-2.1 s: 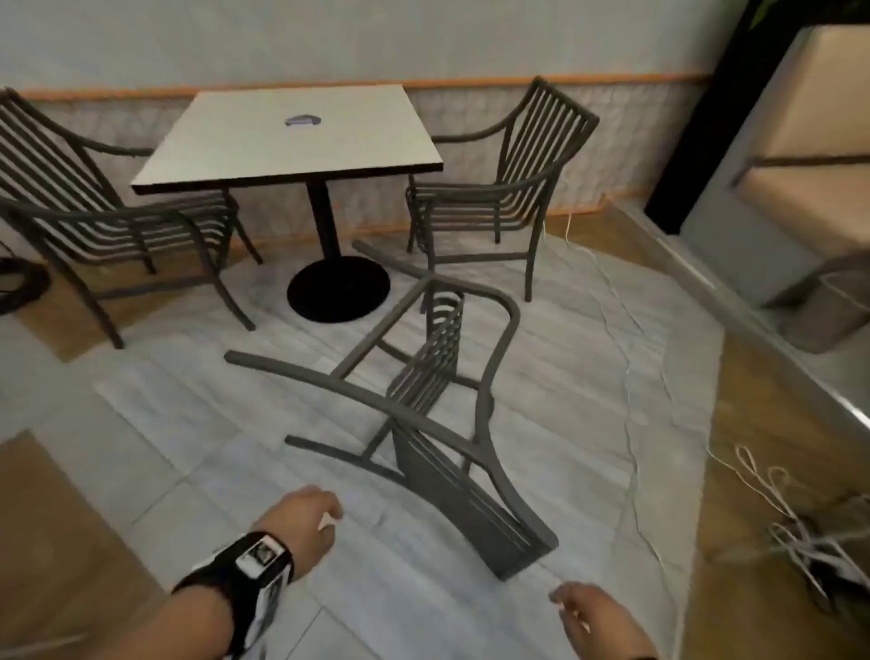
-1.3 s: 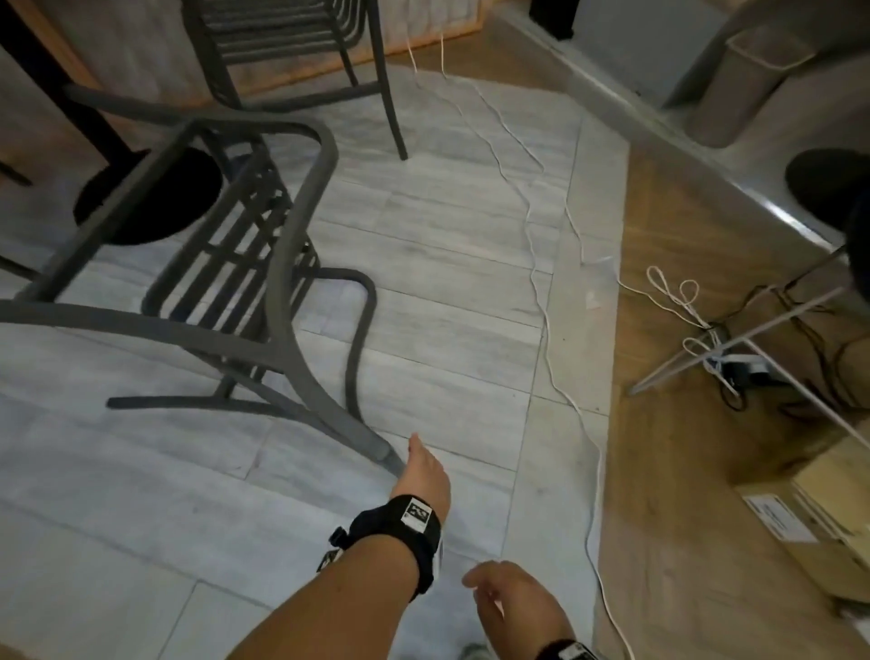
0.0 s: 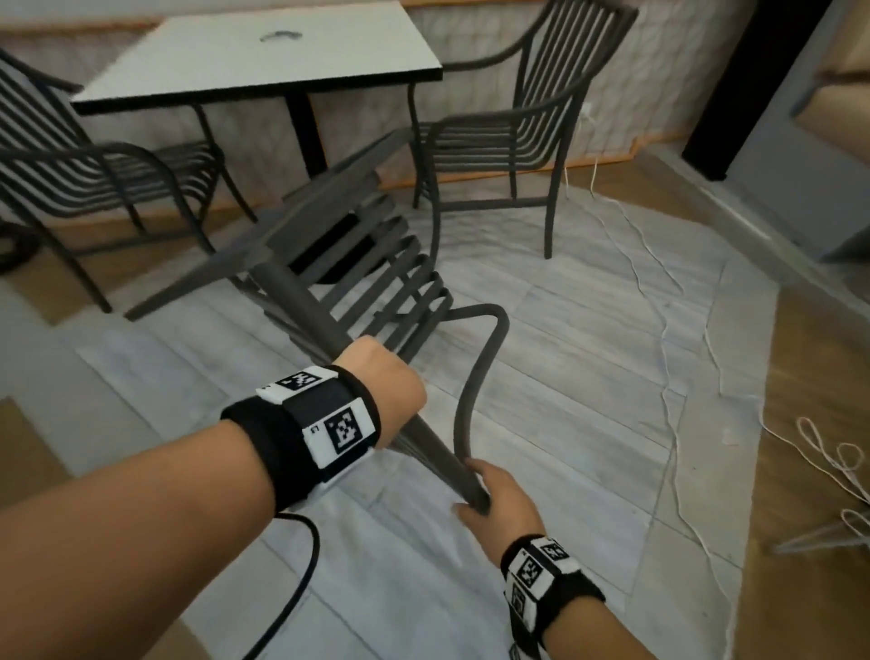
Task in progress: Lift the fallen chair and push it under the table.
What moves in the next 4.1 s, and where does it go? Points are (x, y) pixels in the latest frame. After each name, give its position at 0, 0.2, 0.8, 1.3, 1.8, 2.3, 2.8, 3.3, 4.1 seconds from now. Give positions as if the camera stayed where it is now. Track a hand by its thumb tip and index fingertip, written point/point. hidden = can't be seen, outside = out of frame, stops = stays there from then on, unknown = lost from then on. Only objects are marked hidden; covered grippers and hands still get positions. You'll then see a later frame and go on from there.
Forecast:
gray slatted armchair: (374, 320) (351, 314) (301, 330) (278, 362) (283, 359) (298, 298) (306, 247) (304, 229) (300, 227)
left hand: (393, 410)/(398, 413) (327, 394)/(345, 396) (52, 264)/(64, 269) outside outside (71, 233)/(81, 241) (135, 161)/(141, 166) (151, 141)/(153, 141) (63, 98)/(74, 128)
right hand: (454, 503)/(460, 463) (424, 499)/(415, 485) (307, 331)/(307, 329) (198, 342)/(194, 338) (256, 322)/(252, 323) (291, 202)/(288, 202) (301, 138)/(305, 137) (301, 116)/(301, 113) (308, 113)/(319, 105)

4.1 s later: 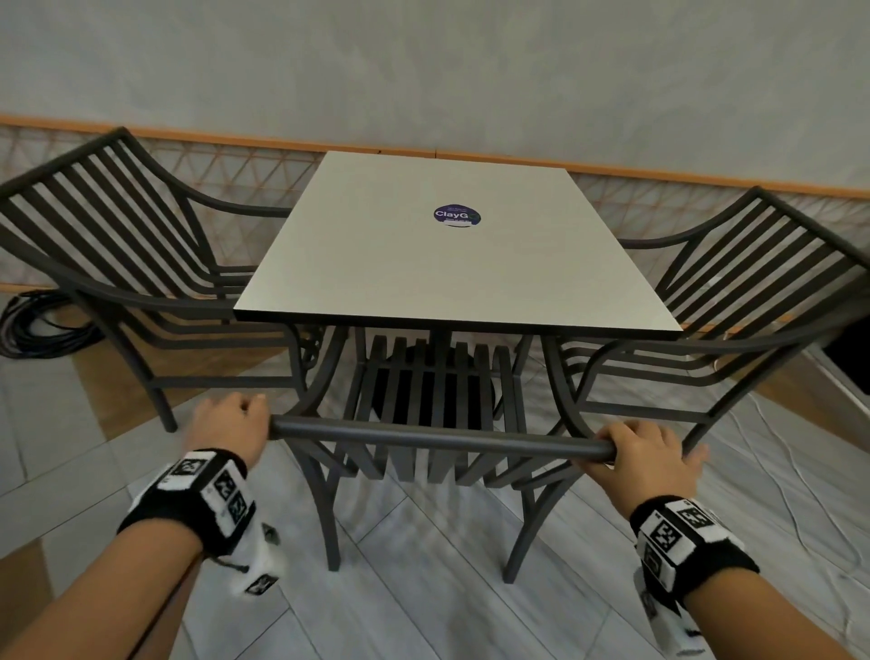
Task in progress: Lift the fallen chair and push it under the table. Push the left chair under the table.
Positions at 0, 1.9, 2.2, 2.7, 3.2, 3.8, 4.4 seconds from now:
gray slatted armchair: (163, 299) (163, 299) (163, 299) (163, 299) (171, 293) (180, 287) (183, 291)

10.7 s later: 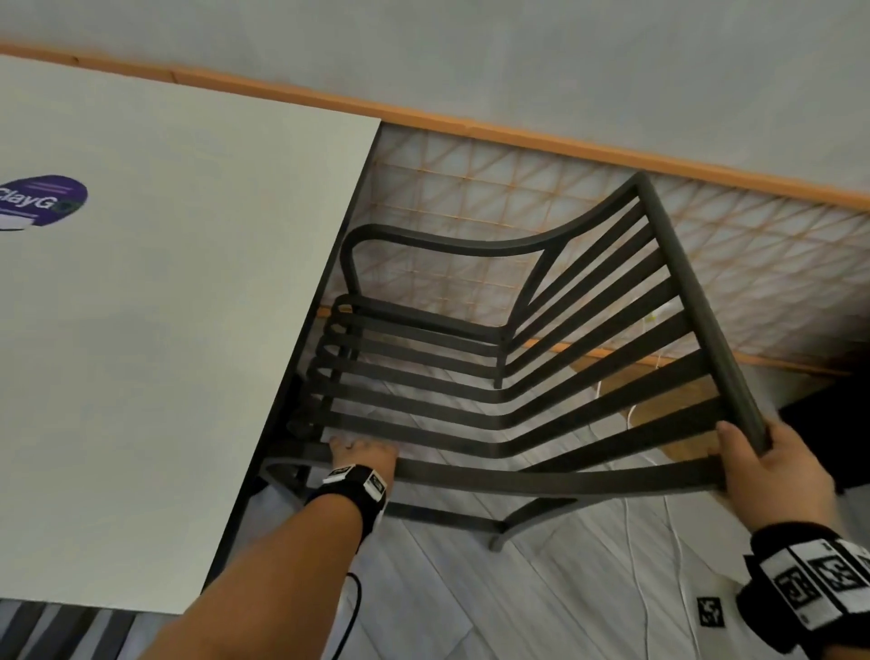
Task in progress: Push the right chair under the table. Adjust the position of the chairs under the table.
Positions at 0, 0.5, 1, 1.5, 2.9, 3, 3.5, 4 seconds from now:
gray slatted armchair: (68, 633) (68, 633) (68, 633) (68, 633) outside outside outside outside
gray slatted armchair: (500, 395) (498, 392) (488, 397) (466, 444) outside stops
left hand: (373, 467)/(385, 452) (370, 465)/(383, 451) (370, 480)/(379, 447) (375, 572)/(395, 528) unknown
right hand: (726, 422)/(734, 424) (717, 420)/(727, 418) (717, 427)/(738, 416) outside/(528, 648) unknown

